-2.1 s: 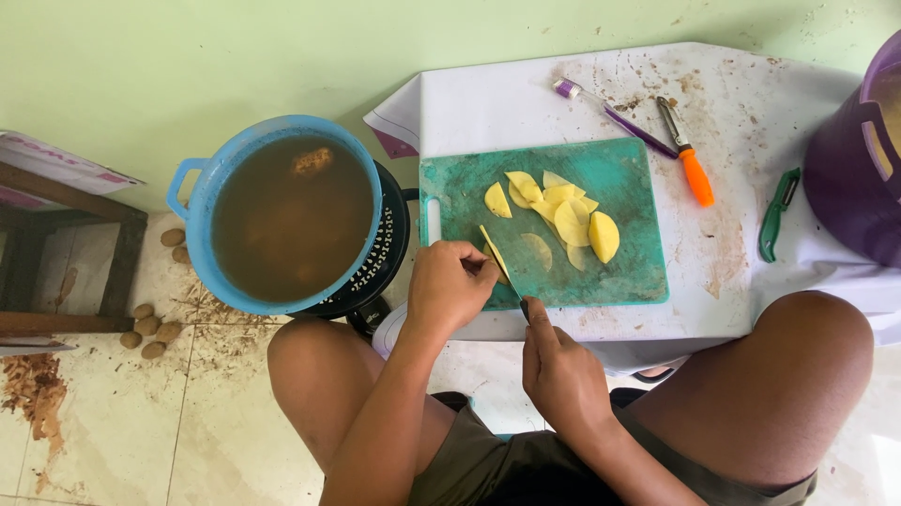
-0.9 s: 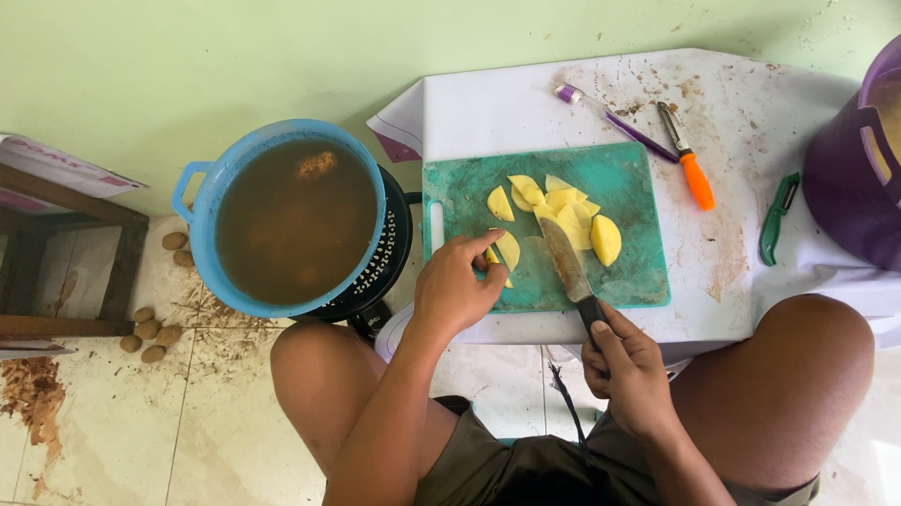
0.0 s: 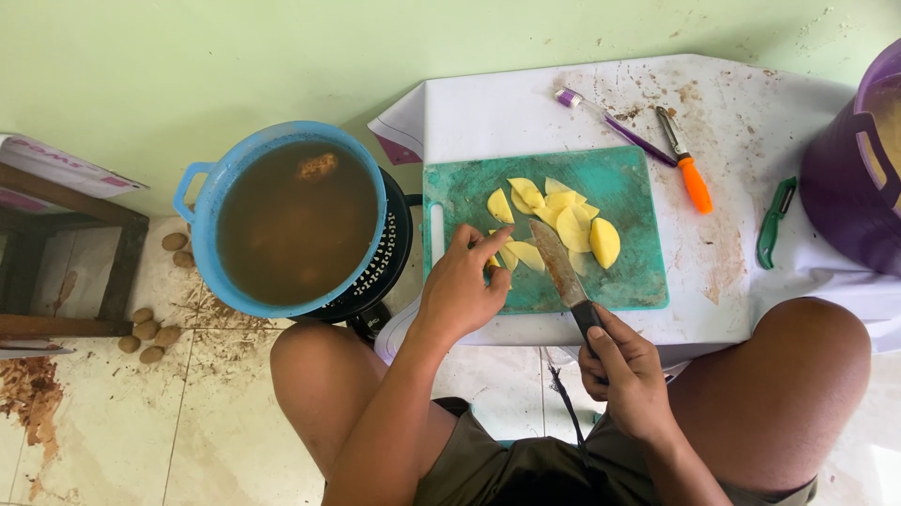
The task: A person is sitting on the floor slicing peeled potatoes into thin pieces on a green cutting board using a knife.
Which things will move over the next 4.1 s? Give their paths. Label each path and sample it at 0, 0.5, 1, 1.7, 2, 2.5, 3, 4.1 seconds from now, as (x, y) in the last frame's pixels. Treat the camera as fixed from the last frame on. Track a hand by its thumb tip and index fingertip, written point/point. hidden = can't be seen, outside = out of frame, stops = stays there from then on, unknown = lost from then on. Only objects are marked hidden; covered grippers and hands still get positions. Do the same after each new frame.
black-handled kitchen knife: (573, 294) (559, 306) (533, 315) (525, 321) (524, 318) (517, 304) (562, 304) (532, 311)
left hand: (497, 276)/(510, 233) (491, 275)/(479, 276) (492, 275)/(482, 285) (491, 273)/(482, 285) (483, 278)/(480, 286) (490, 282)/(481, 274) (492, 281)/(483, 267) (489, 268)/(483, 280)
right hand: (594, 335)/(580, 300) (587, 348)/(584, 313) (555, 363)/(553, 318) (538, 365)/(541, 317) (537, 358)/(540, 313) (529, 345)/(539, 305) (577, 343)/(575, 300) (546, 358)/(545, 317)

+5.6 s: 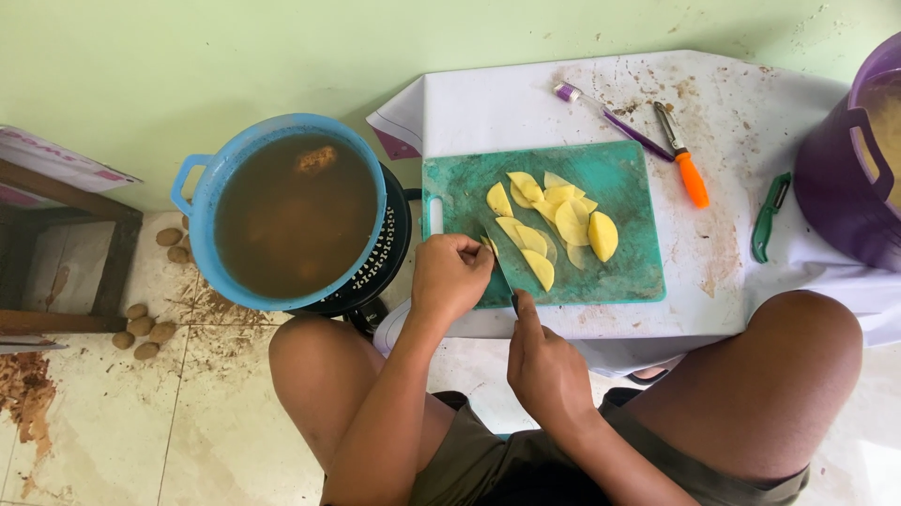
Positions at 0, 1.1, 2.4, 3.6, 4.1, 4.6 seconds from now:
black-handled kitchen knife: (511, 292) (516, 301) (523, 302) (597, 267) (606, 264) (609, 264)
left hand: (484, 255)/(483, 264) (483, 259)/(485, 266) (489, 258)/(485, 259) (494, 262)/(496, 224) (488, 233)/(491, 224) (475, 216)/(478, 198)
right hand: (520, 332)/(526, 290) (525, 346)/(534, 300) (535, 345)/(536, 308) (609, 312)/(614, 269) (615, 312)/(621, 268) (616, 312)/(623, 269)

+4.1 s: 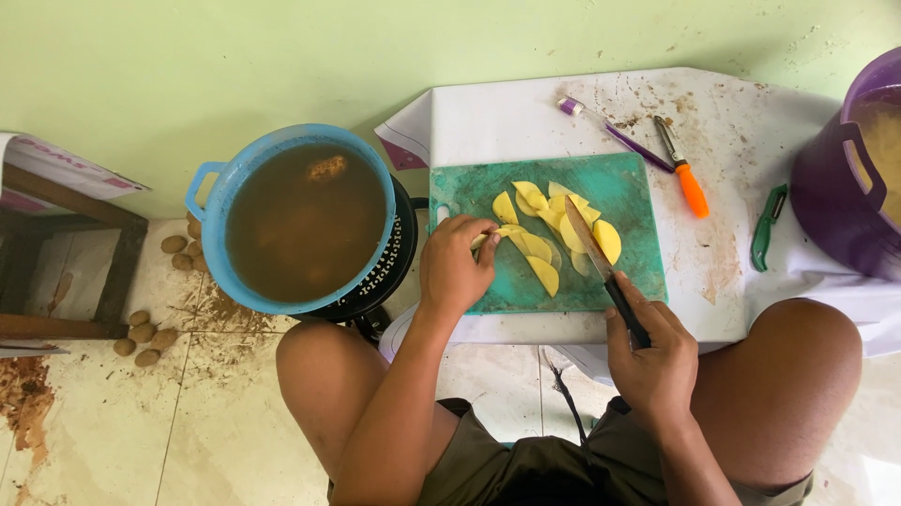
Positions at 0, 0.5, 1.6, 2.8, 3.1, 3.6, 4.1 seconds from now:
black-handled kitchen knife: (605, 271) (608, 272) (672, 276) (616, 274) (526, 305) (561, 268) (628, 255)
small peeled potato piece: (480, 246) (479, 258) (479, 258) (479, 258) (479, 258) (509, 234) (508, 231)
thick peeled potato wedge: (608, 242) (608, 242) (593, 246) (451, 230) (446, 225) (451, 230) (478, 239)
left hand: (490, 241)/(493, 232) (477, 224)/(480, 207) (575, 263)/(600, 238) (464, 236)/(452, 219) (460, 229)/(445, 212) (466, 234)/(451, 217) (491, 246)/(477, 225)
right hand: (614, 319)/(620, 275) (615, 318)/(622, 277) (680, 318)/(691, 284) (635, 303)/(633, 279) (549, 332)/(543, 311) (576, 296)/(573, 273) (615, 307)/(633, 268)

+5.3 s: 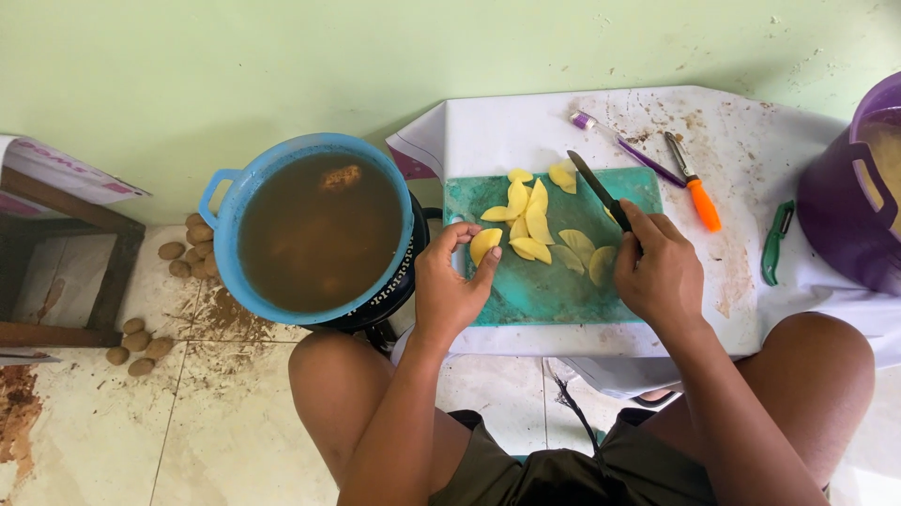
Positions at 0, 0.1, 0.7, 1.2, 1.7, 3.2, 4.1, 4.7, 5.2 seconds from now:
black-handled kitchen knife: (610, 204) (600, 211) (667, 265) (596, 261) (570, 153) (624, 233) (574, 221) (625, 252) (574, 318)
thick peeled potato wedge: (484, 245) (483, 244) (486, 248) (482, 244) (477, 243) (468, 241) (474, 249) (518, 267) (527, 259)
pile of thin potato slices: (534, 219) (532, 217) (532, 223) (535, 222) (534, 223) (531, 223) (517, 205) stops
orange-handled peeler: (693, 180) (693, 180) (693, 180) (693, 180) (693, 180) (686, 159) stops
left hand: (498, 250)/(480, 231) (497, 251)/(481, 231) (497, 256)/(481, 235) (495, 250)/(478, 231) (490, 248)/(472, 229) (480, 250)/(462, 231) (487, 252)/(473, 233) (520, 276)/(519, 261) (531, 268)/(525, 267)
right hand: (632, 238)/(619, 204) (626, 245)/(610, 211) (683, 317)/(687, 274) (621, 303)/(611, 265) (555, 188)/(579, 189) (649, 233)/(636, 223) (592, 218)/(589, 208) (641, 275)/(644, 262) (585, 368)/(582, 329)

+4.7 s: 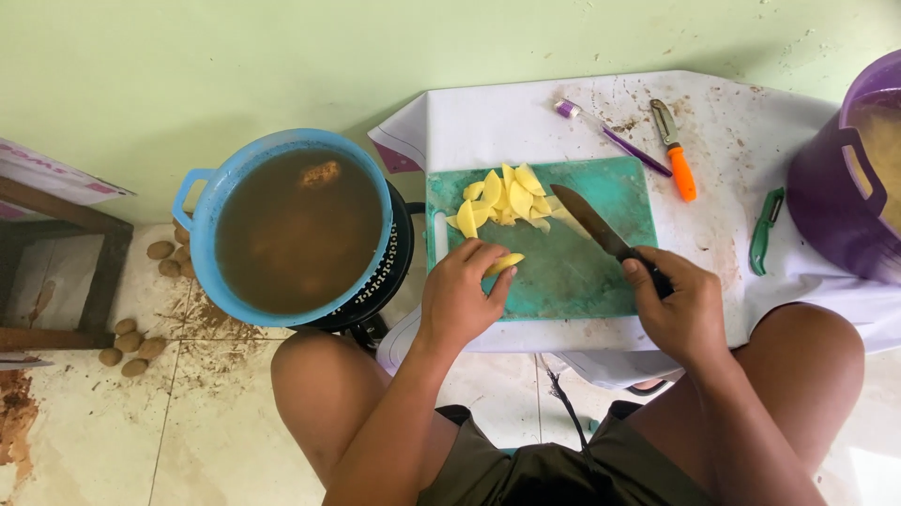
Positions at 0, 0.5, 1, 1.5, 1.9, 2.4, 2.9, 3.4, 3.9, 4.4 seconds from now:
black-handled kitchen knife: (615, 245) (564, 313) (543, 318) (547, 308) (550, 310) (545, 310) (544, 308) (541, 306) (536, 304) (542, 308)
left hand: (507, 272)/(505, 256) (518, 263)/(512, 262) (511, 275)/(506, 277) stops
right hand: (632, 268)/(635, 254) (576, 363)/(573, 324) (553, 365)/(549, 316) (558, 357)/(558, 313) stops

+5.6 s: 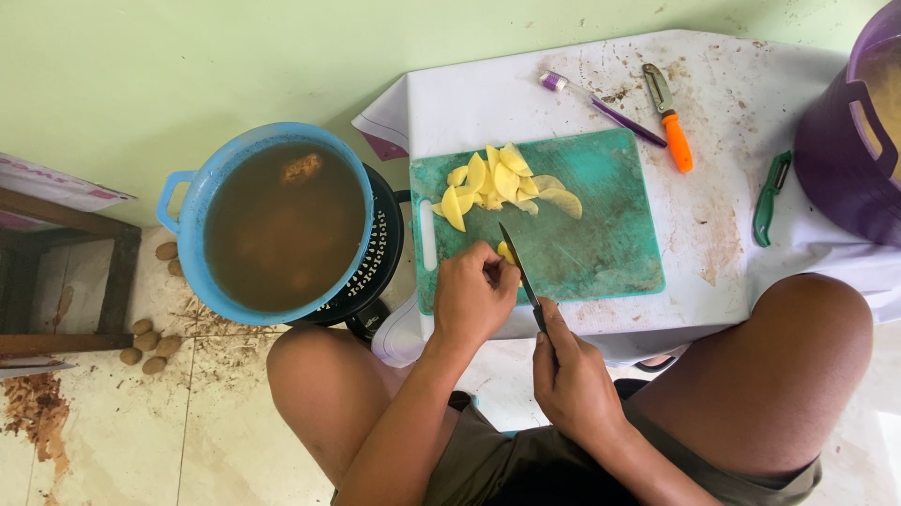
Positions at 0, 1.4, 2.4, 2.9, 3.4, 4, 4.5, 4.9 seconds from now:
black-handled kitchen knife: (531, 297) (537, 305) (528, 296) (535, 311) (557, 309) (541, 307) (534, 302) (524, 293)
right hand: (545, 346)/(544, 301) (552, 361)/(554, 313) (539, 342)/(544, 300) (552, 367)/(553, 322) (572, 366)/(573, 318) (555, 362)/(556, 312) (548, 352)/(548, 305) (536, 339)/(540, 299)

